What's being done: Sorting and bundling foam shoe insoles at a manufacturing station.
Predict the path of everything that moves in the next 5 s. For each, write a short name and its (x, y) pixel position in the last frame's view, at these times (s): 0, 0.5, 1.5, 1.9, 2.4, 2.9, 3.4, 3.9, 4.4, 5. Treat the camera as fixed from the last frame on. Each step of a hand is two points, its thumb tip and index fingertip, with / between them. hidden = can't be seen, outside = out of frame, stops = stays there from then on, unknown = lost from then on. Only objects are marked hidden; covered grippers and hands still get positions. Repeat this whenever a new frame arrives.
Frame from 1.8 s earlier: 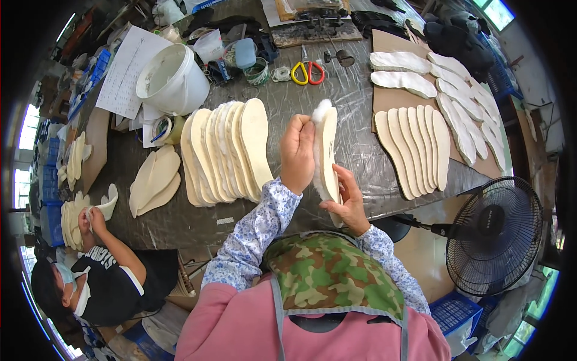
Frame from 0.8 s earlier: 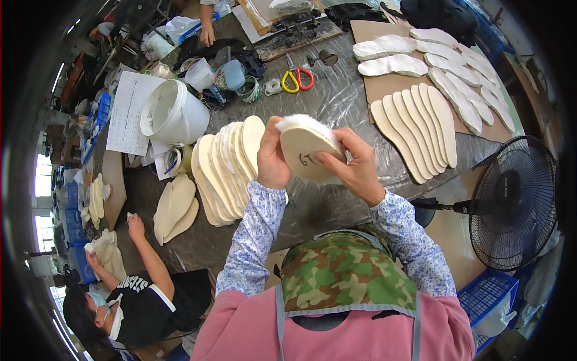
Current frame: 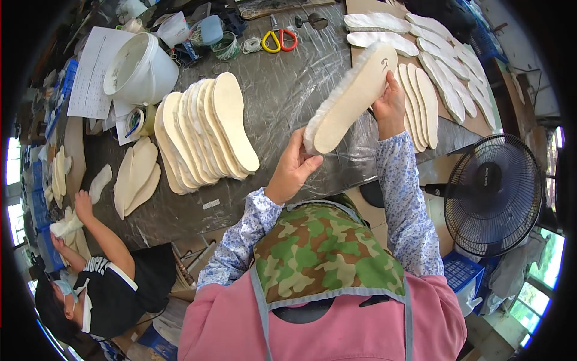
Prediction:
fleece-backed insole marked 6T: (353, 97) (355, 104) (304, 105) (252, 106) (240, 106) (252, 119) (294, 114) (288, 110) stops
stack of cream fleece insoles: (204, 134) (204, 134) (204, 134) (204, 134) (201, 136) (208, 130) (245, 126) (243, 126) (237, 129) (242, 124)
left hand: (320, 158)/(317, 129) (316, 156)/(317, 141) (273, 151)/(269, 139) (262, 167)/(257, 151) (170, 162)/(156, 156) (189, 140)/(188, 134) (239, 147)/(211, 130) (237, 148)/(206, 136) (217, 146)/(213, 137) (223, 147)/(214, 140)
right hand: (389, 72)/(380, 65) (384, 78)/(373, 68) (343, 80)/(336, 80) (255, 85)/(258, 77) (233, 111)/(247, 87) (243, 124)/(256, 105) (282, 122)/(300, 100) (222, 128)/(211, 106) (230, 122)/(217, 100) (259, 178)/(245, 166)

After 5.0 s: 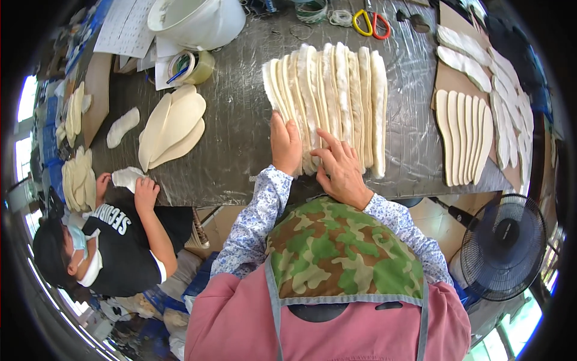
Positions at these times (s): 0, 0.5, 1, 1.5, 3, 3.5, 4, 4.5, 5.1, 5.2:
right hand: (325, 168)/(316, 154) (325, 167)/(319, 153) (332, 163)/(328, 146) (332, 164)/(327, 145) (323, 161)/(316, 148) (322, 160)/(316, 147) (328, 157)/(325, 139) (341, 152)/(342, 132) (368, 109)/(376, 101) (365, 106)/(372, 102)

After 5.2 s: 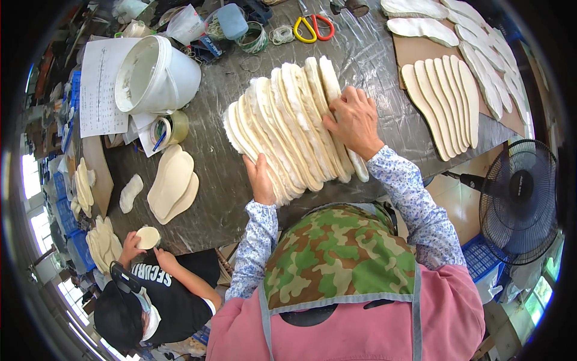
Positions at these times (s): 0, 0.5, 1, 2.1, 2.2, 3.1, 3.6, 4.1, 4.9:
fleece-backed insole marked 6T: (341, 112) (339, 116) (360, 120) (365, 113) (361, 113) (333, 119) (329, 124) stops
stack of cream fleece insoles: (290, 129) (285, 136) (286, 138) (286, 134) (286, 134) (296, 137) (295, 148) stops
thin rubber band: (252, 63) (252, 63) (261, 64) hidden hidden hidden hidden (269, 132) (280, 140)
left hand: (259, 154)/(251, 142) (247, 167)/(237, 157) (234, 166)/(221, 151) (215, 167)/(192, 158) (219, 167)/(197, 158) (273, 163)/(258, 147) (248, 153)/(260, 131) (239, 113)/(247, 103) (234, 157)/(219, 120)
right hand: (329, 117)/(335, 110) (323, 110)/(328, 101) (267, 65)/(266, 64) (379, 125)/(394, 113) (376, 124)/(389, 113) (322, 91)/(320, 76) (340, 96)/(337, 82) (317, 154)/(308, 151) (324, 107)/(303, 67)

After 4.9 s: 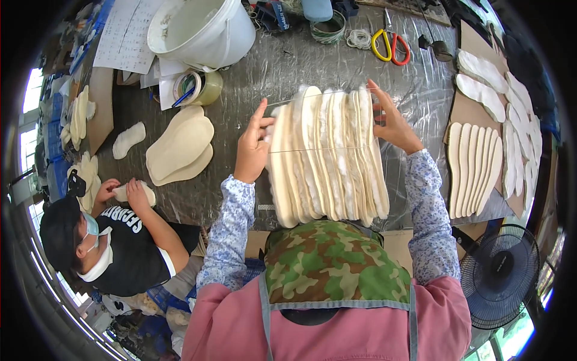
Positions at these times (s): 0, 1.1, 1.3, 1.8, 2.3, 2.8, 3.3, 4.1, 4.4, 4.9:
fleece-backed insole marked 6T: (373, 152) (372, 168) (366, 164) (365, 151) hidden hidden hidden hidden hidden hidden
stack of cream fleece insoles: (325, 155) (330, 160) (325, 159) (324, 152) (314, 153) (308, 158) (312, 150) (319, 156) (313, 155) (321, 153)
thin rubber band: (323, 149) (319, 167) (317, 160) (315, 143) (305, 134) (281, 163) (296, 152) (315, 152) (322, 152) (314, 165)
left hand: (263, 145)/(262, 100) (287, 155)/(289, 137) (278, 162)/(286, 150) (278, 179)/(285, 164) (282, 150)/(283, 129) (273, 166)/(268, 161) (274, 148)/(269, 145) (299, 165)/(291, 140) (297, 172)/(291, 144) (296, 188)/(309, 163)
right hand: (372, 129)/(369, 82) (367, 168)/(356, 149) (368, 158)/(360, 142) (357, 173)/(367, 155) (351, 119)/(356, 113) (286, 105)/(285, 102) (299, 91)/(299, 88) (287, 132)/(269, 111) (375, 148)/(379, 129) (338, 197)/(362, 164)

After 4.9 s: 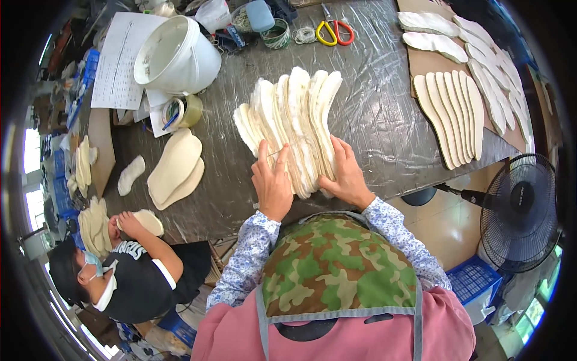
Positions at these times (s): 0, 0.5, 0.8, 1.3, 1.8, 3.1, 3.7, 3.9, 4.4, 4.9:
stack of cream fleece insoles: (293, 134) (307, 134) (306, 131) (303, 134) (303, 138) (303, 138) (306, 137) (304, 147) stops
thin rubber band: (290, 147) (307, 130) (303, 127) (292, 137) (293, 140) (300, 140) (305, 134) (310, 145) (297, 144) (297, 136)
left hand: (279, 173)/(284, 145) (283, 124)/(261, 107) (278, 116)/(263, 104) (263, 94)/(255, 78) (275, 80)/(278, 84) (282, 166)/(275, 149) (272, 141)/(258, 127) (277, 131)/(261, 114) (283, 152)/(256, 130) (291, 157)/(276, 144)
right hand: (323, 174)/(335, 135) (308, 92)/(315, 70) (319, 86)/(331, 67) (328, 138)/(350, 107) (340, 161)/(354, 140) (324, 169)/(342, 125) (311, 74)/(308, 60) (308, 94)/(303, 85) (362, 130)/(362, 114) (336, 136)/(332, 117)

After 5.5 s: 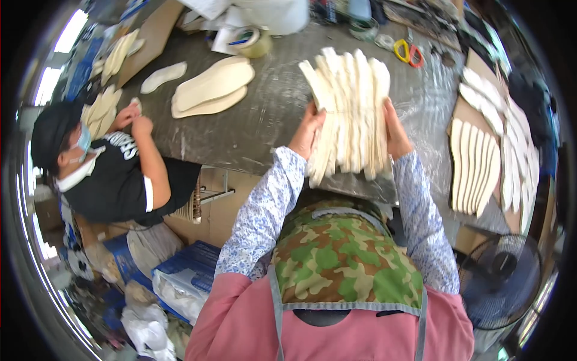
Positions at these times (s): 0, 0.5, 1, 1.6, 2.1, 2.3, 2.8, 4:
stack of cream fleece insoles: (350, 115) (289, 141) (268, 152) (201, 278) (153, 283) (128, 271) (93, 209) (90, 116)
thin rubber band: (350, 112) (318, 136) (282, 165) (217, 288) (161, 290) (136, 266) (97, 217) hidden
left hand: (323, 110)/(325, 97) (267, 168)/(254, 139) (255, 187)/(243, 167) (218, 305)/(218, 292) (164, 305)/(166, 293) (137, 292)/(138, 282) (95, 227)/(99, 219) (86, 121)/(87, 116)
right hand: (383, 99)/(364, 101) (324, 119)/(302, 118) (292, 122)/(270, 129) (188, 260)/(190, 263) (140, 268)/(147, 274) (119, 254)/(123, 253) (91, 199)/(93, 200) (85, 133)/(88, 123)

